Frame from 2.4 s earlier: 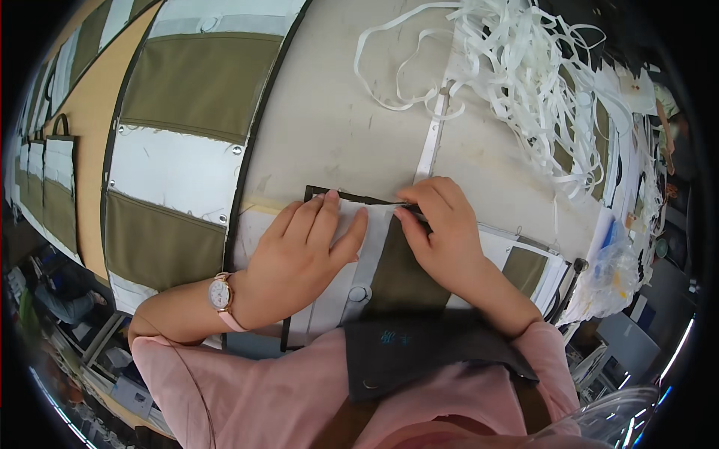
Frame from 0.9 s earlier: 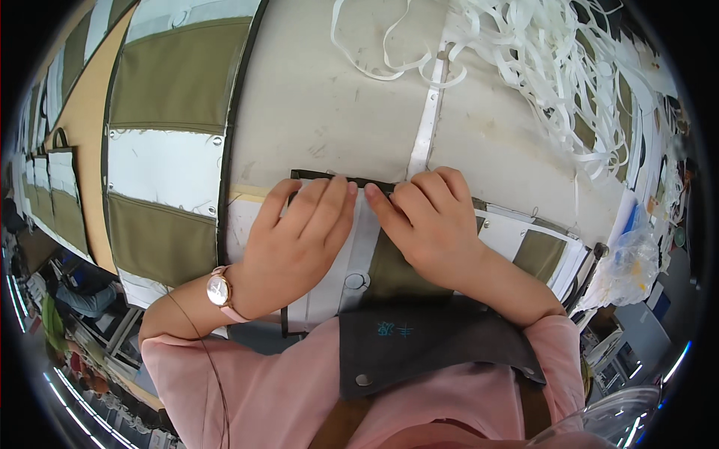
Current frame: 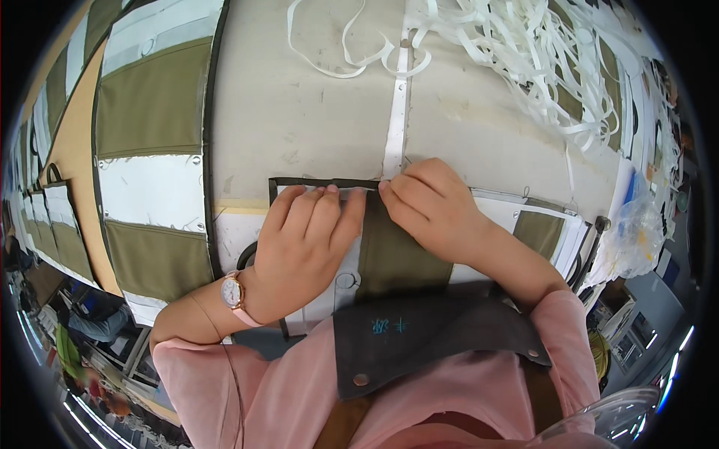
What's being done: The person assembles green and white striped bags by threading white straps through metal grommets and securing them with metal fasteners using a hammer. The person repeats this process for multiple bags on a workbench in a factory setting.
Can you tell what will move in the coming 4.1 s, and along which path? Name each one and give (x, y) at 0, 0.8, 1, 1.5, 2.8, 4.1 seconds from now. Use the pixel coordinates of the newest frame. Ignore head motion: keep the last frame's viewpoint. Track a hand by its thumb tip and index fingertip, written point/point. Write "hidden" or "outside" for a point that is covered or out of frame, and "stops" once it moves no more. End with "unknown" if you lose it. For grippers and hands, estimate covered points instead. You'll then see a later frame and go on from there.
left hand: (342, 224)/(363, 190) (355, 245)/(376, 205) (352, 255)/(377, 206) (372, 249)/(393, 206) (373, 252)/(394, 203) (377, 244)/(384, 195)
right hand: (398, 215)/(388, 199) (413, 203)/(411, 189) (430, 200)/(439, 180) (421, 207)/(422, 188) (438, 215)/(440, 197) (414, 215)/(411, 202)

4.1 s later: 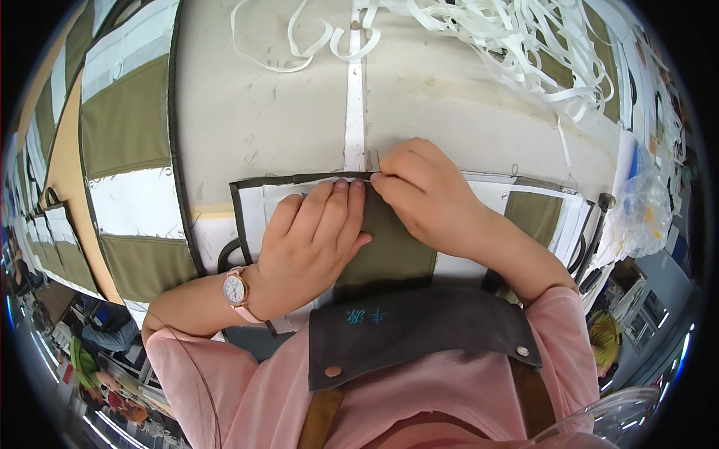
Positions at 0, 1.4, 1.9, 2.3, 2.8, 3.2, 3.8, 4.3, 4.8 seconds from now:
left hand: (356, 238)/(356, 186) (379, 243)/(381, 199) (384, 226)/(384, 184) (382, 227)/(379, 186) (379, 225)/(373, 184) (344, 223)/(341, 183) (401, 225)/(401, 182) (378, 212)/(367, 168) (413, 209)/(421, 170)
right hand: (390, 205)/(385, 191) (428, 193)/(422, 172) (430, 205)/(424, 190) (420, 200)/(418, 191) (411, 201)/(404, 188) (394, 198)/(397, 191) (430, 209)/(424, 195) (431, 185)/(428, 175) (436, 205)/(430, 186)

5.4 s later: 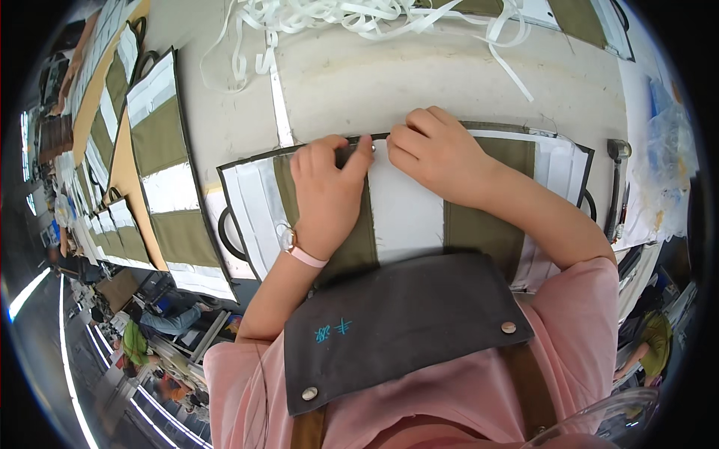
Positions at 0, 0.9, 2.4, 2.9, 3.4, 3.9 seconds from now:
left hand: (363, 160)/(367, 140) (393, 163)/(394, 131) (426, 170)/(441, 134) (439, 181)/(456, 147) stops
right hand: (410, 153)/(402, 153) (437, 158)/(435, 153) (480, 149)/(475, 129) (487, 156)/(484, 137) (487, 160)/(488, 148) (502, 155)/(499, 141)

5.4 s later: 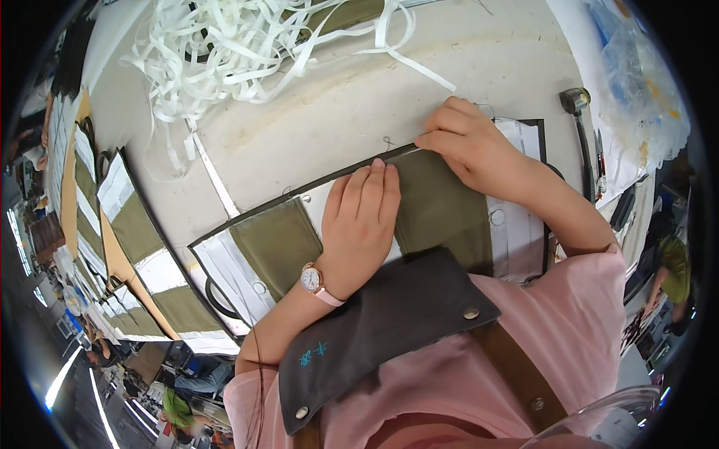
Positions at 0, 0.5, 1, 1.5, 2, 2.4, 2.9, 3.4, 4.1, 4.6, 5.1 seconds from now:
left hand: (387, 198)/(390, 164) (402, 195)/(403, 154) (417, 193)/(431, 156) (418, 189)/(425, 150) (430, 185)/(453, 151) (436, 177)/(463, 141) (416, 171)/(454, 144) (428, 166)/(464, 137) (449, 170)/(481, 136) (451, 159)/(485, 130) (447, 162)/(479, 142)
right hand: (442, 155)/(425, 143) (445, 172)/(440, 159) (461, 137)/(455, 127) (469, 164)/(459, 146) (474, 138)/(464, 124) (473, 135)/(470, 128) (488, 157)/(485, 147) (500, 150)/(493, 129) (514, 151)/(509, 132) (510, 156)/(506, 136) (550, 149)/(552, 125)

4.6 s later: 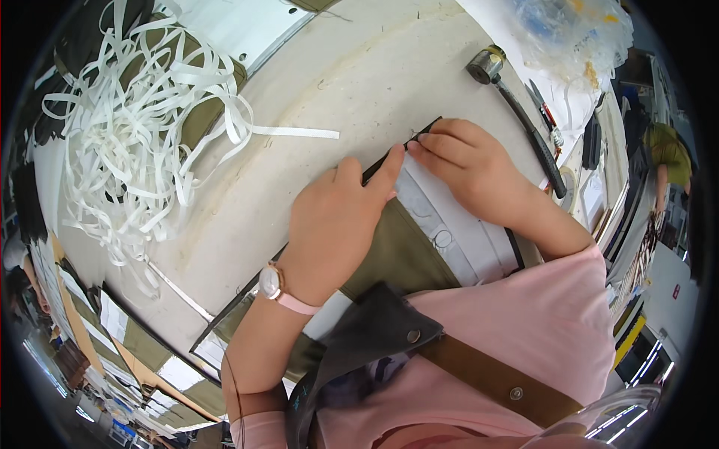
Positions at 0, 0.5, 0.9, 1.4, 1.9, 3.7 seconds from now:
metal hammer with black handle: (517, 110) (517, 110) (490, 78) (422, 110) (329, 224) (200, 311)
left hand: (374, 199)/(396, 152) (371, 202)/(393, 170) (370, 201)/(374, 168) (338, 256)/(328, 227) (327, 278)/(320, 263) (257, 348)/(236, 335)
right hand: (435, 166)/(421, 149) (478, 136)/(469, 110) (502, 99)/(503, 91) (428, 147)/(452, 139) (332, 222)/(375, 203) (208, 322)/(245, 296)

